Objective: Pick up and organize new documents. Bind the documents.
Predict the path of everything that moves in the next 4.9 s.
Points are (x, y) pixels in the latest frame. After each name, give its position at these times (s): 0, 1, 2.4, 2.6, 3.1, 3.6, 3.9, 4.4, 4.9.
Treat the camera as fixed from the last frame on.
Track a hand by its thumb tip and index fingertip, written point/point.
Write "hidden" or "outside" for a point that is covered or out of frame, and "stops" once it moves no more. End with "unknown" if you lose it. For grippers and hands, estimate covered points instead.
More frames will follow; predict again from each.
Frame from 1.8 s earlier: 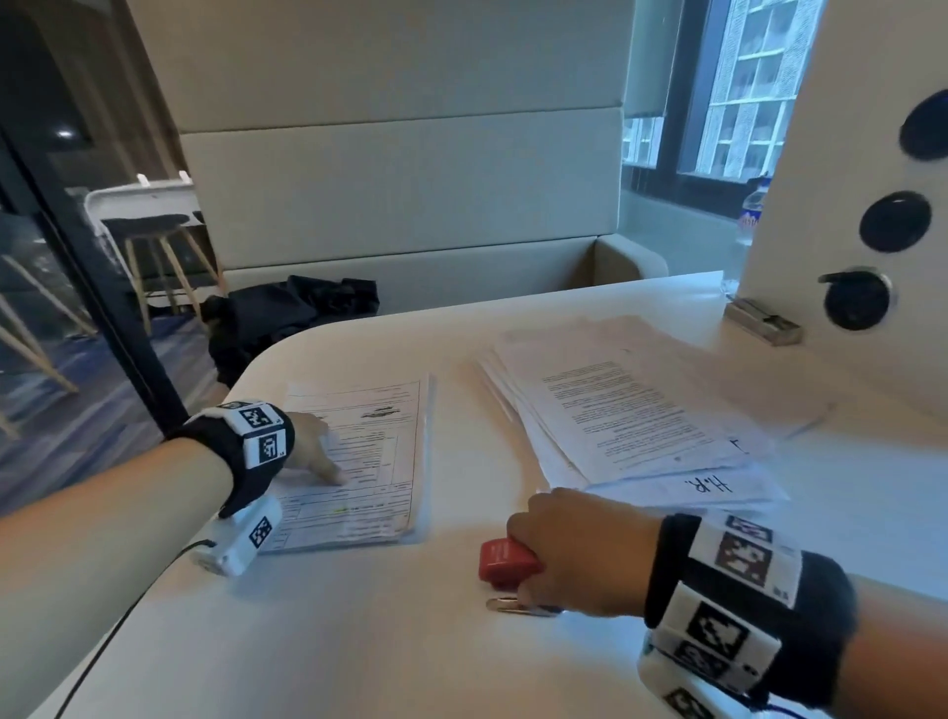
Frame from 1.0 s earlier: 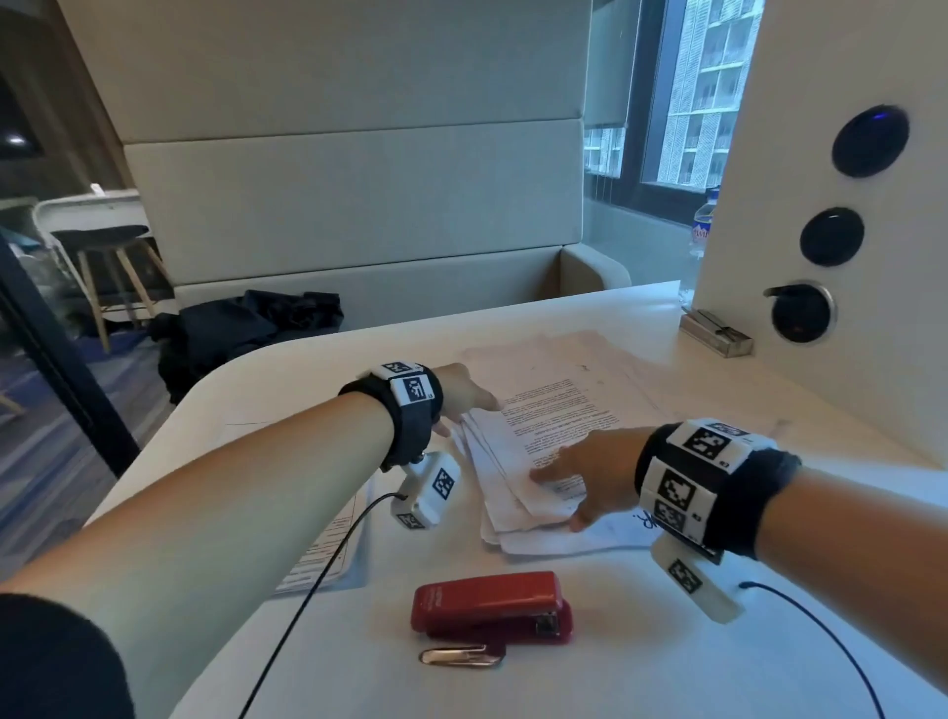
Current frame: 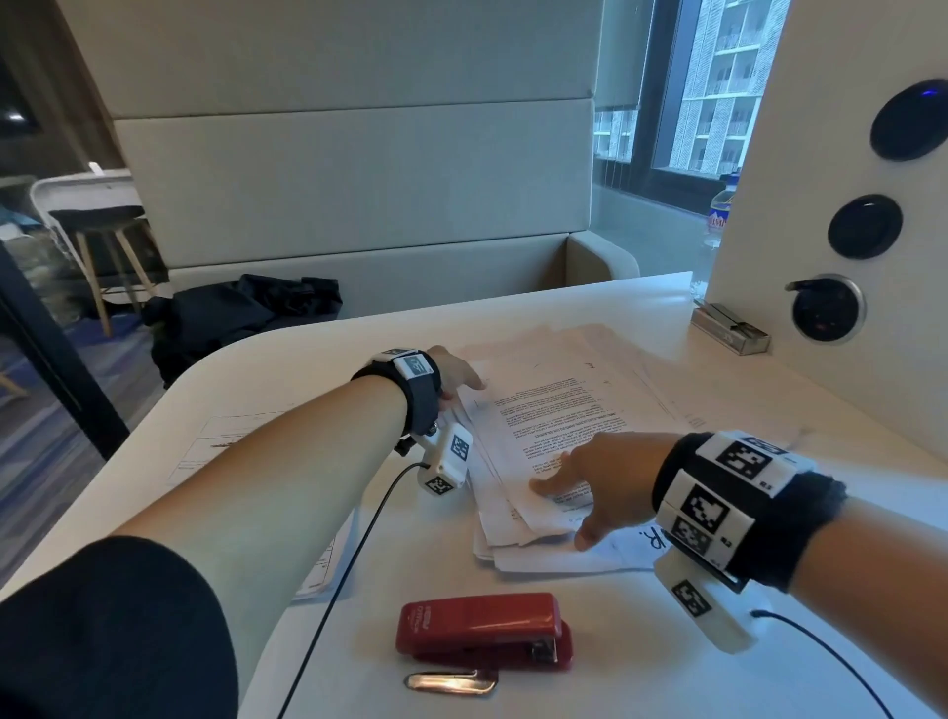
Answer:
red stapler: (484, 635) (484, 635) (557, 611) (584, 570) (558, 571) (507, 652) (497, 663) (470, 665) (464, 668)
paper stack with printed paragraphs: (560, 418) (571, 438) outside outside outside outside outside outside outside
left hand: (485, 388)/(460, 386) (510, 306)/(524, 260) (236, 555)/(221, 569) (271, 568)/(246, 581) outside/(443, 636) outside/(456, 581) outside/(456, 566) outside/(466, 575) outside/(469, 582)
right hand: (572, 542)/(529, 474) (578, 319)/(573, 254) (520, 630)/(519, 612) (578, 580)/(565, 568) (527, 590)/(537, 579) (496, 704)/(523, 651) (501, 691)/(489, 644) (468, 718)/(445, 633) (457, 710)/(441, 630)

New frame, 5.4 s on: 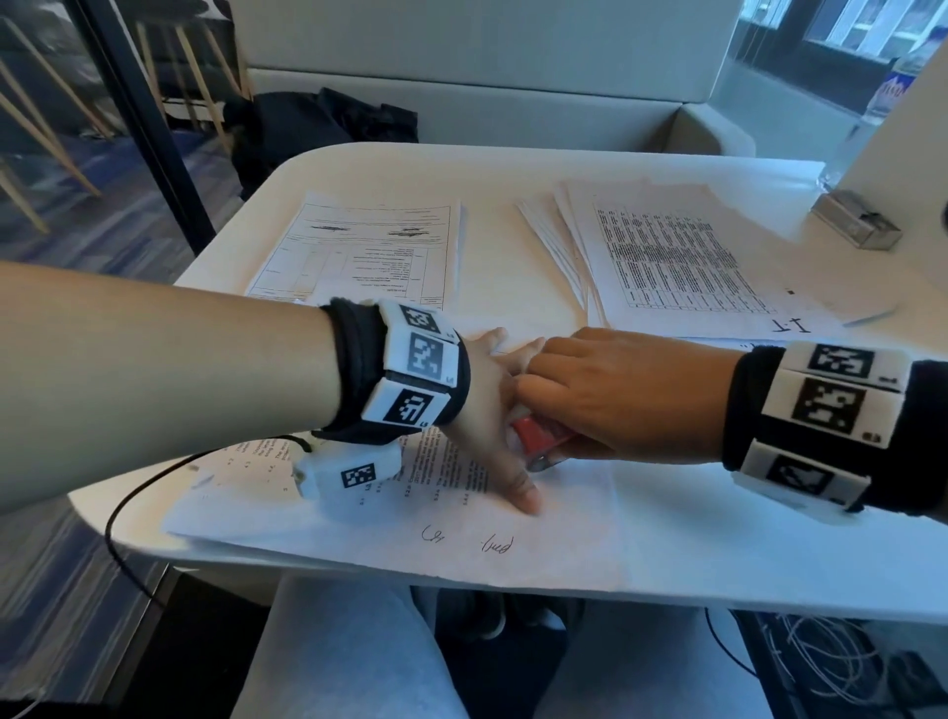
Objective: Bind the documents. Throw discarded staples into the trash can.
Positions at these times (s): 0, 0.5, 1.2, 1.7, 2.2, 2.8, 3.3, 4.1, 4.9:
red stapler: (539, 439) (551, 420) (599, 407) (593, 409) (592, 411) (588, 409) hidden hidden hidden
left hand: (550, 501)/(559, 399) (555, 518)/(557, 411) (526, 494)/(528, 363) (577, 469)/(542, 454) (561, 440)/(532, 455) (560, 435)/(529, 431) unknown
right hand: (541, 458)/(535, 415) (543, 451)/(535, 398) (551, 429)/(576, 389) (557, 441)/(602, 411) (557, 441)/(599, 409) (559, 427)/(596, 407) unknown

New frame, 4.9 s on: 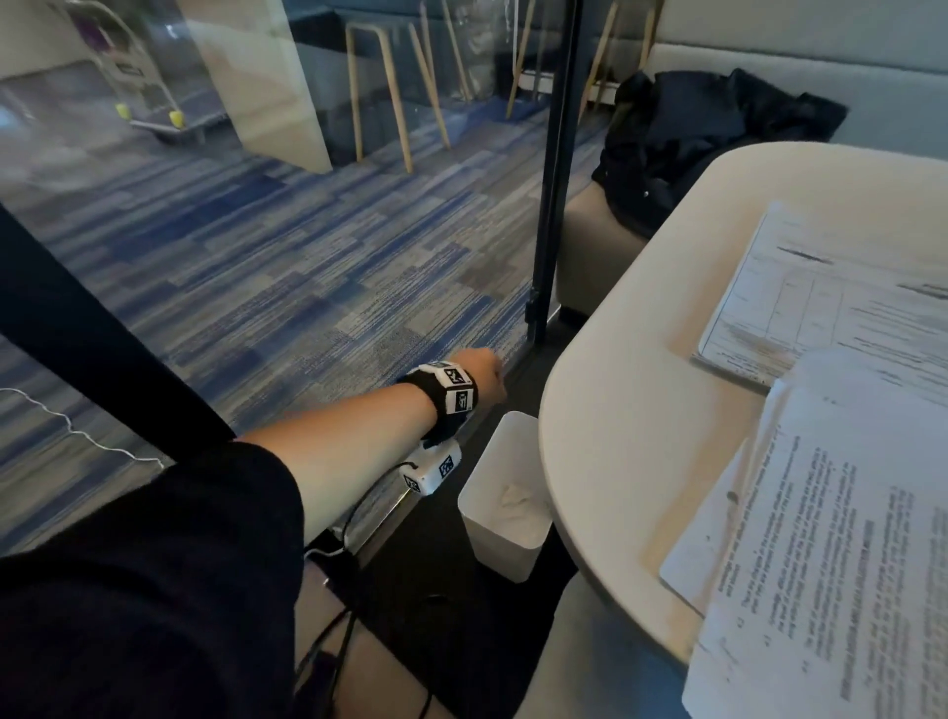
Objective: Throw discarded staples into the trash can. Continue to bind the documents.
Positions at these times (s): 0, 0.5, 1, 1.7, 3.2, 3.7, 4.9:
paper stack with printed paragraphs: (832, 556) (832, 556) (744, 567) (737, 576) (770, 613) (793, 628) (869, 613)

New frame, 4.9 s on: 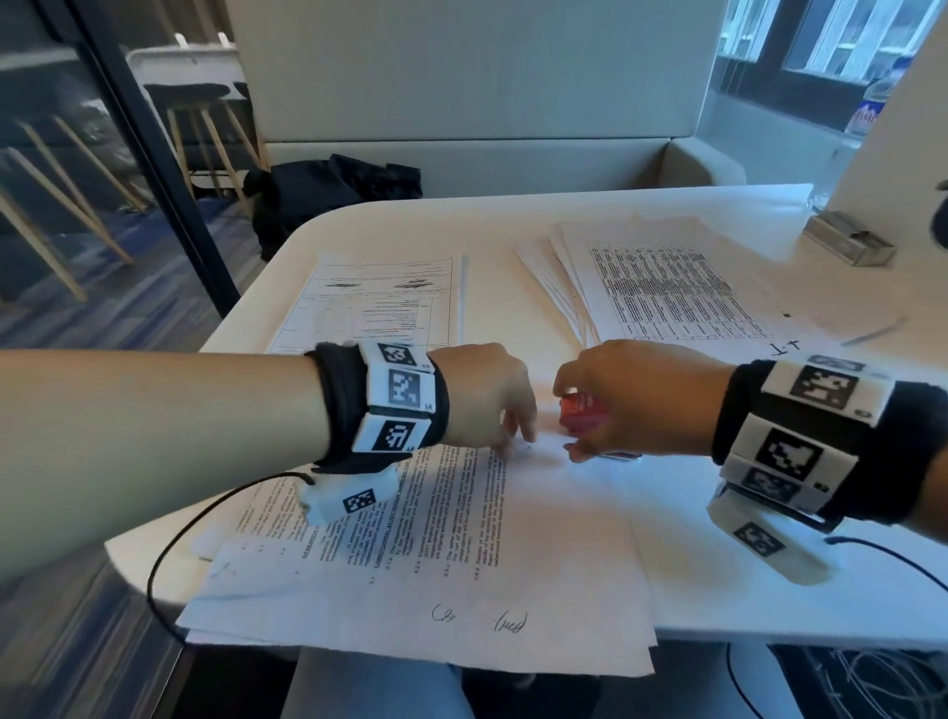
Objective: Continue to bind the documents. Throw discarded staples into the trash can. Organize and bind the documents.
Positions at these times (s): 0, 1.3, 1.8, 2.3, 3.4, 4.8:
red stapler: (584, 415) hidden hidden hidden hidden (803, 408)
paper stack with printed paragraphs: (430, 519) (430, 519) (430, 519) (430, 519) (430, 519) (512, 260)

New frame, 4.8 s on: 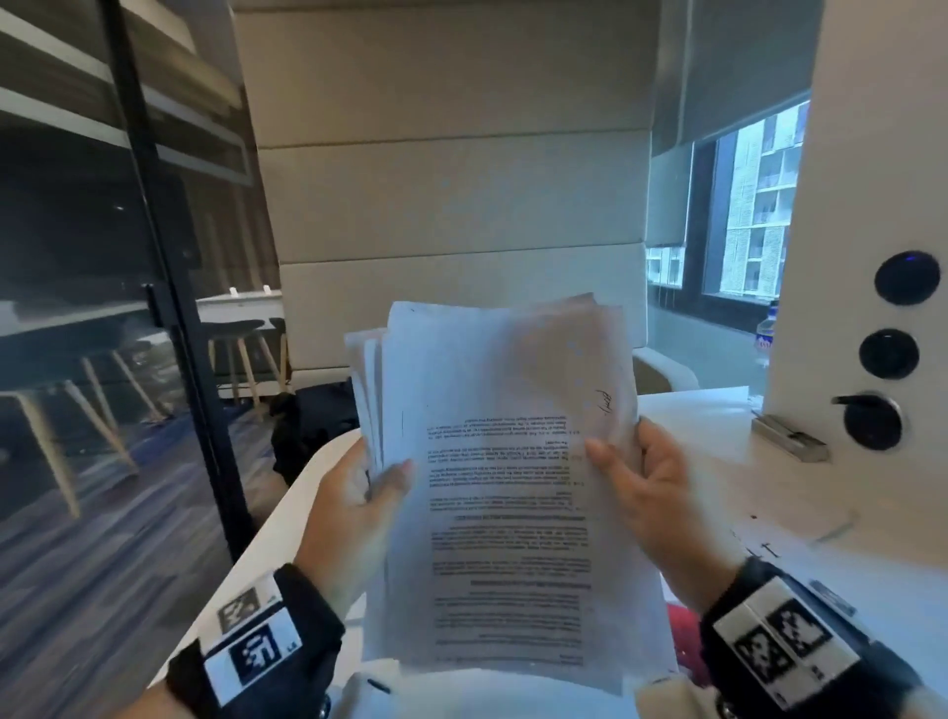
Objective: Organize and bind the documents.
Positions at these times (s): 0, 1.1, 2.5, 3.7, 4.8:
paper stack with printed paragraphs: (504, 489) (516, 505) (526, 476) (525, 493) (503, 516)
left hand: (410, 462)/(419, 435) (439, 410)/(414, 387) (404, 522)/(448, 507) (460, 491)/(459, 462) (451, 515)/(453, 506)
right hand: (585, 439)/(585, 433) (560, 387)/(594, 338) (566, 510)/(563, 483) (556, 476)/(562, 464) (684, 668)/(682, 624)

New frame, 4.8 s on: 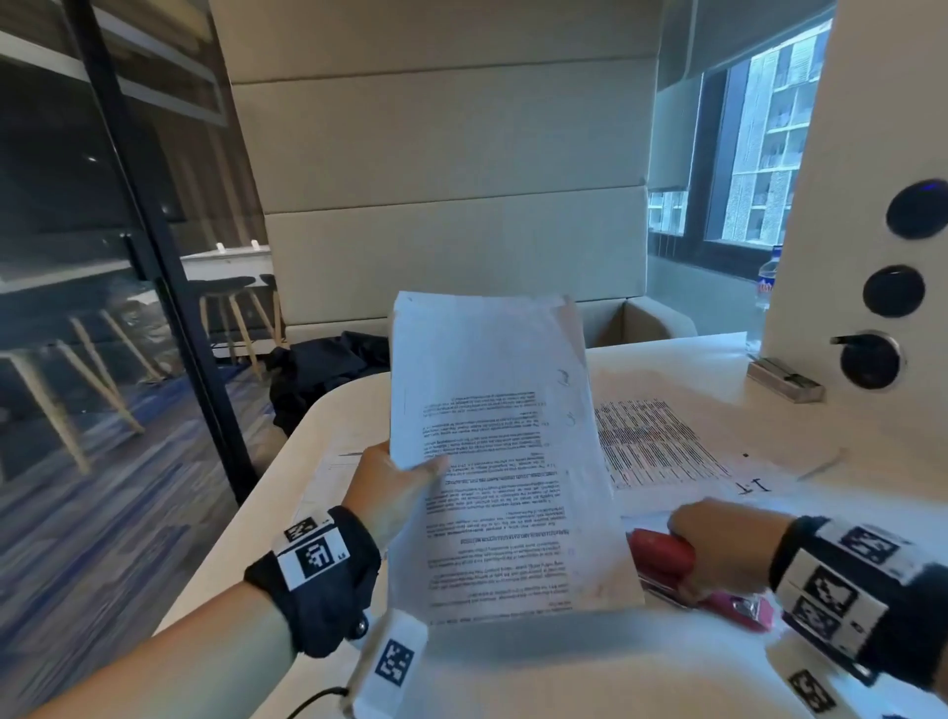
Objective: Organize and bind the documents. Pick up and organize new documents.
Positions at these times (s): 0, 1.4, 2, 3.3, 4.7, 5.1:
red stapler: (690, 575) (599, 254) (634, 235) (577, 587) stops
paper stack with printed paragraphs: (501, 463) (561, 514) (534, 514) (406, 487) (385, 441) (385, 441)
paper stack with printed table: (667, 442) (667, 442) (667, 442) (667, 442) (755, 362) (769, 347)
left hand: (449, 458)/(451, 450) (507, 451)/(529, 472) (475, 449)/(491, 463) (434, 435)/(419, 408) (604, 420)/(593, 410) (608, 396)/(591, 392)
right hand: (674, 596)/(673, 557) (603, 223)/(604, 225) (630, 174)/(629, 206) (578, 488)/(577, 459) (661, 535)/(642, 494) (678, 370)/(714, 307)

